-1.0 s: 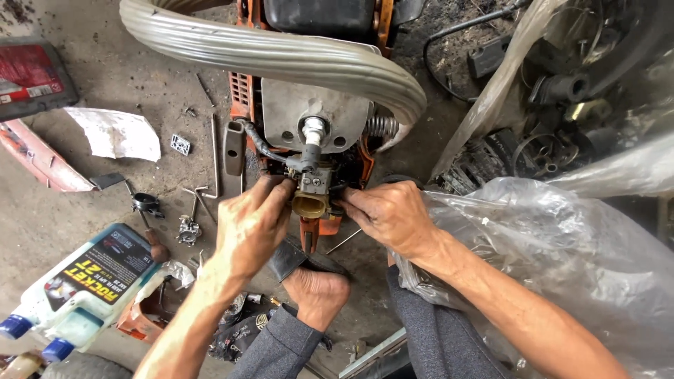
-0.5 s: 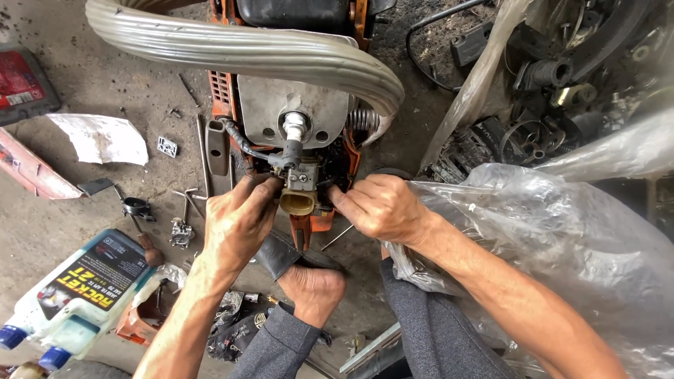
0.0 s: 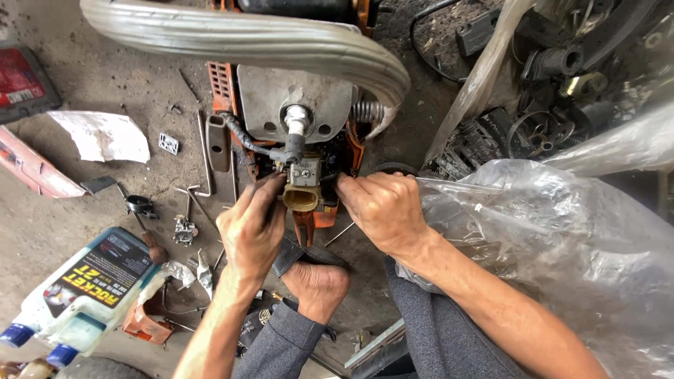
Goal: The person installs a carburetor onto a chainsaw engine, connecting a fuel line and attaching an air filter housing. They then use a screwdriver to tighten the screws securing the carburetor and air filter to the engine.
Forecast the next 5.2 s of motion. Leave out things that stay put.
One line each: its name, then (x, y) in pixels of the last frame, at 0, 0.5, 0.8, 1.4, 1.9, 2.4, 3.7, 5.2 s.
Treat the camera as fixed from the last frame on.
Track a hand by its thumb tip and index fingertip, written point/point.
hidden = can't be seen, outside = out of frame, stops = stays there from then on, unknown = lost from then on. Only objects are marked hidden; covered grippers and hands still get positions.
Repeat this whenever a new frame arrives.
orange chainsaw with grey handle: (295, 100) (282, 101) (277, 99) (290, 95) (234, 79) (273, 77) (289, 91) (268, 136)
left hand: (279, 192)/(286, 183) (279, 189)/(280, 183) (267, 192)/(279, 185) (275, 198)/(278, 183) (270, 208)/(258, 188) (278, 186)/(272, 186) (319, 197)/(326, 191) (372, 226)/(346, 208)
right hand: (346, 181)/(347, 188) (341, 219)/(325, 195) (335, 236)/(321, 192) (328, 190)/(334, 201) (351, 183)/(354, 200) (351, 191)/(356, 203) (350, 189)/(343, 190) (332, 168)/(352, 100)

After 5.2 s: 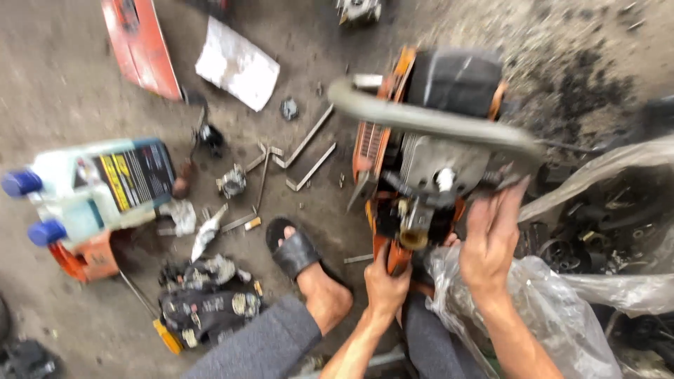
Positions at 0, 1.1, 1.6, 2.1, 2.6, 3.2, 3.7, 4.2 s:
orange chainsaw with grey handle: (437, 158) (444, 134) (446, 128) (438, 130) (431, 128) (437, 121) (431, 122) (427, 122)
carburetor with tan intake elbow: (416, 223) (416, 223) (437, 198) (433, 196) (418, 192) (420, 186) (418, 186) hidden
long metal screw: hidden hidden (461, 250) (438, 239) (436, 236) (429, 230) (423, 226) (436, 230)
left hand: (407, 264)/(391, 240) (422, 239)/(408, 211) (452, 197)/(456, 182) (445, 203)/(452, 193) (445, 225)/(443, 218) (453, 219)/(442, 218) (450, 214)/(440, 215) (445, 218)/(438, 211)
right hand: (484, 204)/(525, 171) (454, 206)/(464, 207) (463, 245)/(469, 231) (447, 257)/(436, 243) (441, 252)/(435, 235) (423, 247)/(426, 227) (414, 240)/(417, 225) (439, 247)/(427, 228)

